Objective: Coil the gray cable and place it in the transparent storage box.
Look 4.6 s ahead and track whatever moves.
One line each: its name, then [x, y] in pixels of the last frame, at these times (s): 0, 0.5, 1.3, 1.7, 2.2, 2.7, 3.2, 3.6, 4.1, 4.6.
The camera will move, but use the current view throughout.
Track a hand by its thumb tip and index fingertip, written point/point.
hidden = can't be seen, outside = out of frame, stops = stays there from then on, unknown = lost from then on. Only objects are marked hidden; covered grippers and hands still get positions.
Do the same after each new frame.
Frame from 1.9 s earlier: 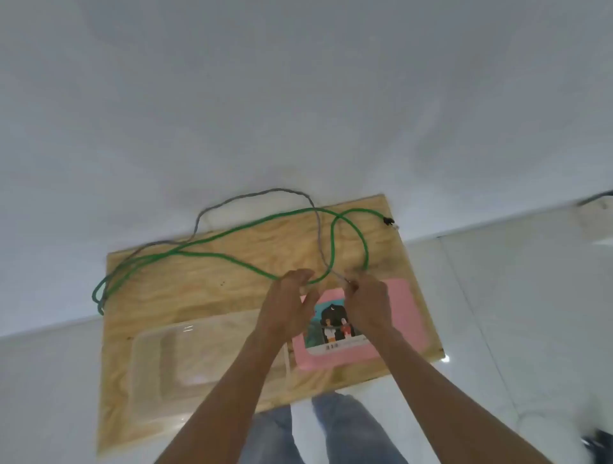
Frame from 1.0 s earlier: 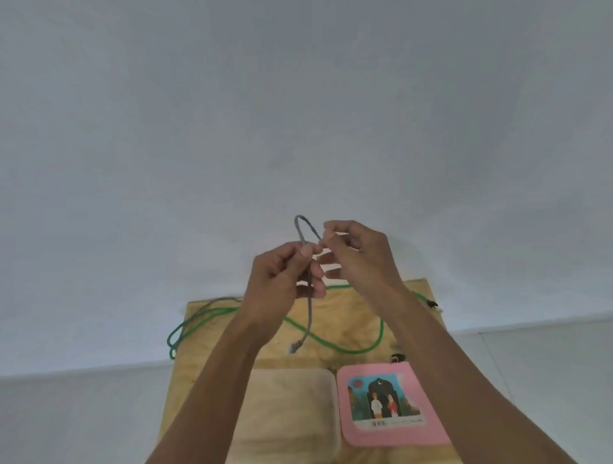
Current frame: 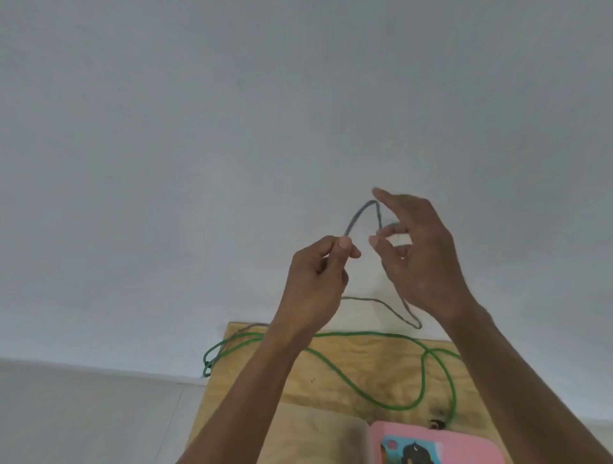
gray cable: [380, 230] [355, 248] [311, 222] [313, 197] [294, 187] [325, 237] [309, 164] [329, 221] [337, 213] [317, 175]
left hand: [342, 237]/[356, 260] [352, 239]/[366, 275] [318, 180]/[337, 193] [332, 203]/[344, 214] [305, 194]/[315, 210] [323, 194]/[342, 250] [323, 149]/[339, 163] [319, 193]/[309, 243] [350, 157]/[369, 200] [324, 133]/[345, 150]
right hand: [375, 236]/[374, 198] [340, 198]/[329, 189] [303, 253]/[316, 278] [316, 255]/[326, 279] [304, 252]/[314, 280] [328, 196]/[333, 197] [309, 224]/[292, 236] [317, 226]/[321, 236] [325, 205]/[324, 216] [314, 227]/[301, 237]

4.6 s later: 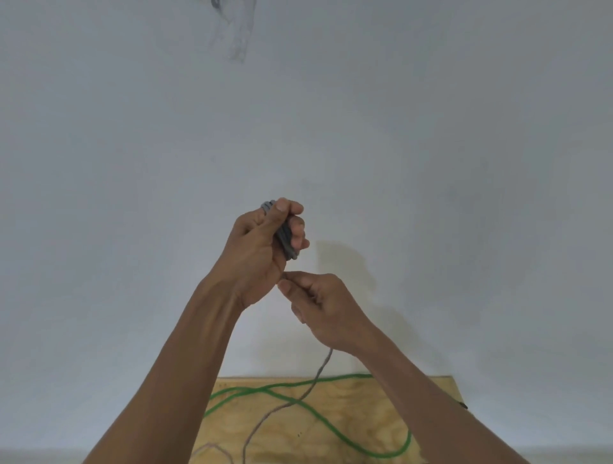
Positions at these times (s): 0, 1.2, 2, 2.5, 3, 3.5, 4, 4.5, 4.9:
gray cable: [284, 234] [289, 233] [312, 284] [313, 264] [279, 232] [311, 283] [286, 251] [299, 282] [306, 265]
left hand: [286, 201]/[304, 214] [300, 201]/[308, 228] [323, 245]/[331, 284] [321, 220]/[340, 256] [297, 229]/[304, 258] [311, 233]/[333, 286] [286, 211]/[307, 243] [304, 236]/[320, 289] [302, 215]/[338, 261]
right hand: [284, 280]/[273, 289] [284, 271]/[280, 289] [316, 235]/[307, 247] [312, 263]/[322, 281] [295, 289]/[283, 285] [306, 240]/[306, 242] [293, 291]/[284, 289] [306, 257]/[315, 247] [298, 272]/[307, 287]

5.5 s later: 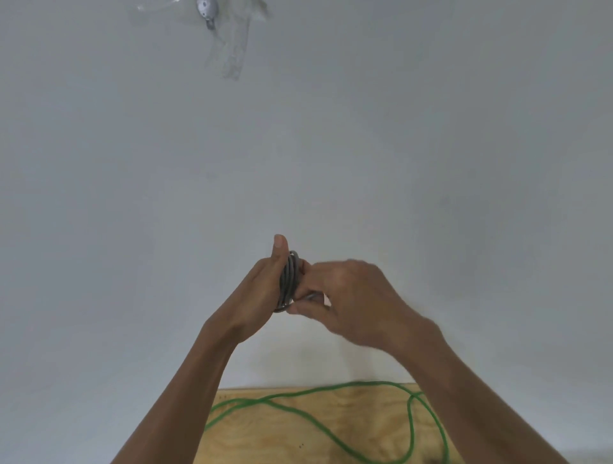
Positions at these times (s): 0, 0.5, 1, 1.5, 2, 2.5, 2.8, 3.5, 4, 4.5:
gray cable: [288, 280] [281, 309] [294, 293] [301, 291] [305, 295] [280, 278] [278, 276] [293, 283] [291, 300] [291, 304]
left hand: [283, 230]/[310, 287] [284, 236]/[315, 316] [287, 221]/[325, 295] [276, 228]/[300, 284] [270, 241]/[282, 297] [233, 240]/[258, 282] [238, 243]/[266, 283] [256, 249]/[276, 288] [264, 252]/[282, 279] [267, 258]/[268, 294]
right hand: [288, 303]/[294, 302] [284, 289]/[304, 280] [289, 266]/[306, 266] [287, 259]/[303, 262] [293, 250]/[309, 255] [284, 278]/[289, 271] [281, 278]/[285, 275] [293, 278]/[289, 272] [285, 290]/[286, 272] [305, 291]/[288, 288]

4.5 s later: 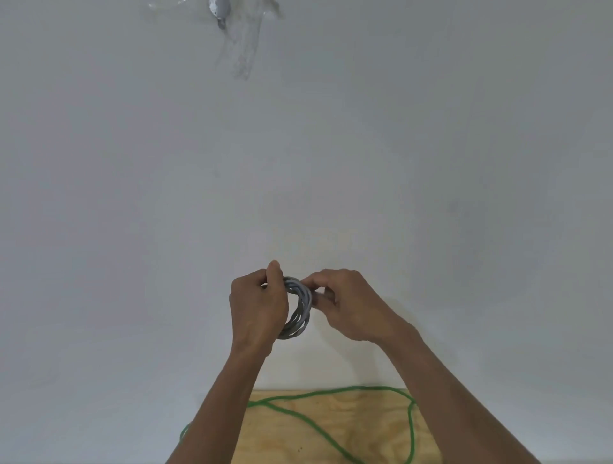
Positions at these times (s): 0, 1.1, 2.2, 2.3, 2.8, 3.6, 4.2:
gray cable: [295, 307] [294, 307] [302, 416] [297, 428] outside outside outside
left hand: [272, 260]/[272, 297] [258, 276]/[288, 298] [285, 389]/[300, 397] [268, 399]/[283, 413] outside outside outside
right hand: [309, 295]/[293, 291] [309, 301]/[307, 295] [315, 407]/[314, 399] [311, 420]/[310, 413] outside outside outside

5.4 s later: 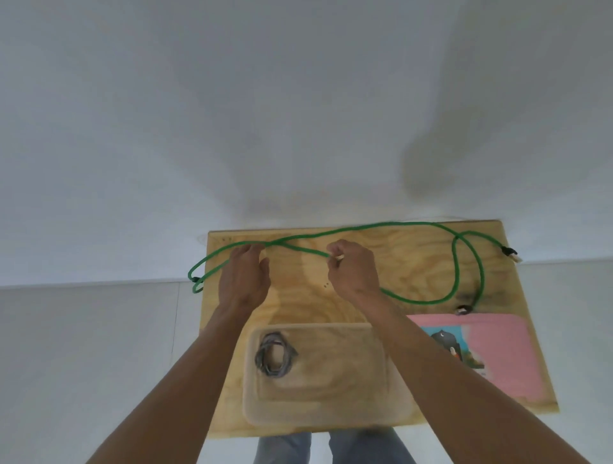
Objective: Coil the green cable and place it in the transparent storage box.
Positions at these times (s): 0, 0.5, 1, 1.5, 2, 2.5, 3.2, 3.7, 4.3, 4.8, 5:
green cable: [340, 230] [347, 234] [341, 224] [329, 227] [325, 180] [401, 122] outside outside [437, 57] outside outside
left hand: [263, 260]/[260, 247] [265, 254]/[265, 248] [254, 257]/[235, 270] [221, 285]/[202, 312] [191, 236]/[186, 270] [297, 190]/[290, 233] [441, 131]/[454, 184] outside/[447, 14] [418, 108]/[437, 161] outside/[485, 56] outside
right hand: [334, 259]/[327, 250] [326, 252]/[313, 229] [373, 225]/[369, 220] [358, 258]/[347, 240] [377, 212]/[375, 192] [569, 122]/[579, 91] outside outside outside/[609, 93] unknown

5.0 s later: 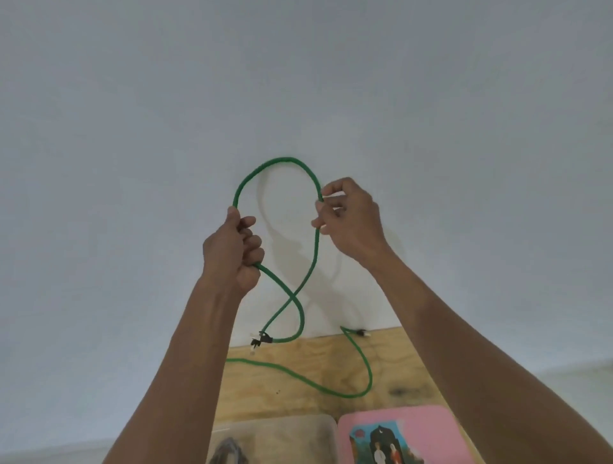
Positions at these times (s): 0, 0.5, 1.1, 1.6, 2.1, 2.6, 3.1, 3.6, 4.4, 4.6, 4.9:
green cable: [280, 160] [232, 205] [209, 186] [248, 211] [238, 218] [223, 193] [221, 167] [224, 129] [228, 192] [233, 209] [248, 184]
left hand: [237, 208]/[255, 222] [196, 211]/[214, 221] [263, 249]/[266, 264] [254, 183]/[282, 198] [236, 114]/[260, 118] [220, 126]/[227, 140] [216, 120]/[234, 167] [232, 73]/[253, 84] [206, 149]/[242, 218] [213, 148]/[253, 207] [259, 143]/[277, 167]
right hand: [324, 201]/[324, 195] [264, 299]/[259, 305] [243, 192]/[251, 184] [261, 199]/[242, 178] [233, 188]/[226, 197] [222, 199]/[213, 181] [226, 126]/[235, 121] [230, 164]/[219, 171] [214, 197]/[228, 169] [226, 174]/[238, 157] [233, 195]/[243, 203]

